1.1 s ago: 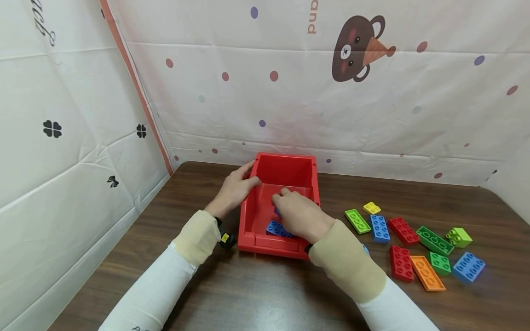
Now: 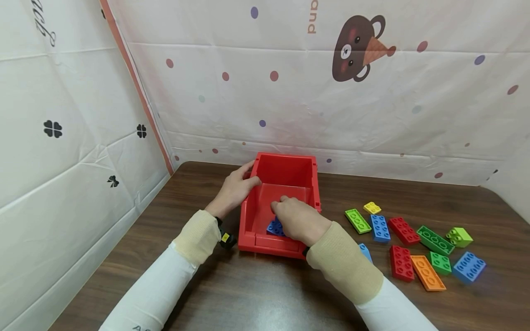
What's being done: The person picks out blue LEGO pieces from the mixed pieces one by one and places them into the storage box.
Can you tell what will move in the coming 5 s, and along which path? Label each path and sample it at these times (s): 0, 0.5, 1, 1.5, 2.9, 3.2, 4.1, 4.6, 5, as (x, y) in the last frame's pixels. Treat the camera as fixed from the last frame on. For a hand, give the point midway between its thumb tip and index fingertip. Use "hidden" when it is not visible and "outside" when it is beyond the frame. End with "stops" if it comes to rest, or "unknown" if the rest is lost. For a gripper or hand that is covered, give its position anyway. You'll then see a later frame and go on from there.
right hand: (278, 224) (279, 225) (279, 229) (278, 228) (285, 212) (290, 209) (315, 192) (336, 194) (348, 192)

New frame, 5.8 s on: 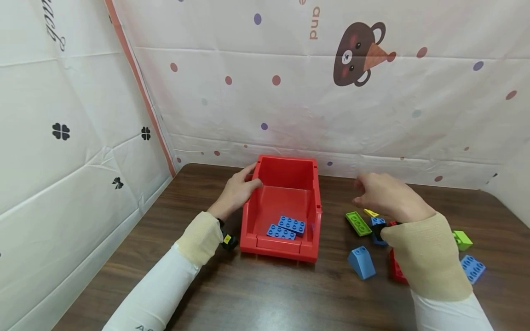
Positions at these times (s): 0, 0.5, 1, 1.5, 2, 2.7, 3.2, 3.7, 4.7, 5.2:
blue 2x4 LEGO brick: (379, 230) (379, 230) (379, 230) (379, 230) (380, 231) (379, 230) (379, 229) (377, 227) (371, 221) (366, 218)
right hand: (360, 199) (368, 206) (371, 213) (376, 215) (377, 218) (375, 218) (374, 218) (371, 217) (364, 210) (357, 206)

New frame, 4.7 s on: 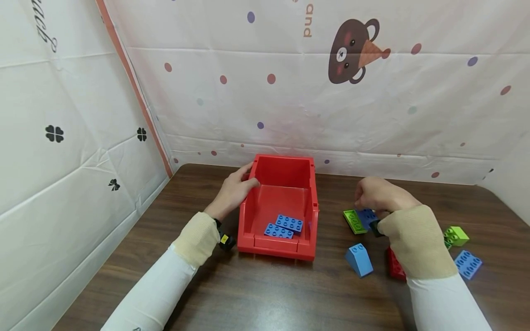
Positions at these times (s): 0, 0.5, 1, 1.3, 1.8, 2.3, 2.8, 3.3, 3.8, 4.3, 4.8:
blue 2x4 LEGO brick: (367, 218) (361, 215) (355, 211) (352, 207) (348, 202) (339, 189) (322, 183) (309, 184) (300, 187) (292, 190) (287, 193)
right hand: (361, 208) (354, 204) (348, 201) (346, 198) (342, 193) (334, 182) (319, 177) (306, 180) (295, 185) (286, 191) (281, 197)

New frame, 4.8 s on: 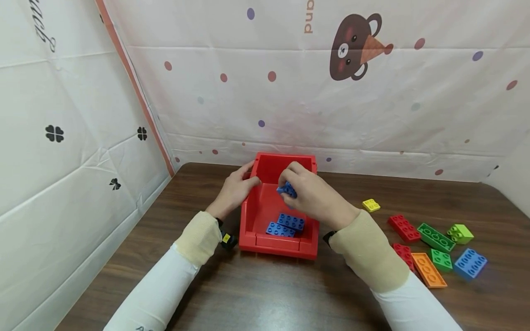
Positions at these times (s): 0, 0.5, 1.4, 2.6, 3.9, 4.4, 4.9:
blue 2x4 LEGO brick: (288, 192) (285, 194) (285, 194) (271, 186) (277, 189) (280, 194) (280, 196)
right hand: (283, 196) (279, 198) (279, 198) (262, 187) (263, 183) (266, 185) (266, 188)

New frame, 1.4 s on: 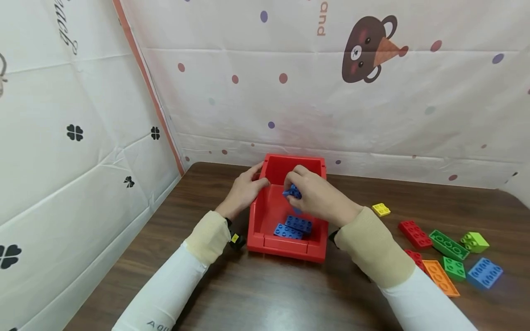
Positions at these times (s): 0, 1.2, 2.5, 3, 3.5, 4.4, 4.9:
blue 2x4 LEGO brick: (294, 196) (280, 188) (286, 191) (289, 195) (289, 197) stops
right hand: (289, 200) (271, 189) (273, 184) (275, 186) (275, 189) stops

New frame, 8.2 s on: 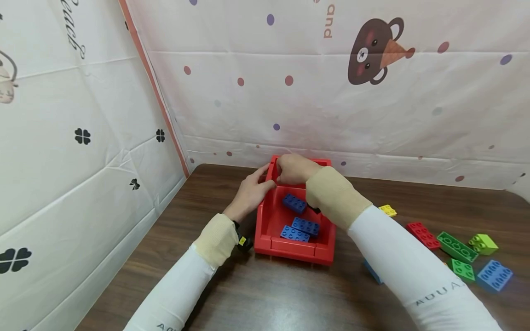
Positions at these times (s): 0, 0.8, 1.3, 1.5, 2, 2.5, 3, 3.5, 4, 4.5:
right hand: (279, 179) (290, 182) (301, 184) (308, 188) (326, 198) (341, 206) (356, 223) (365, 237) (368, 253) (366, 264)

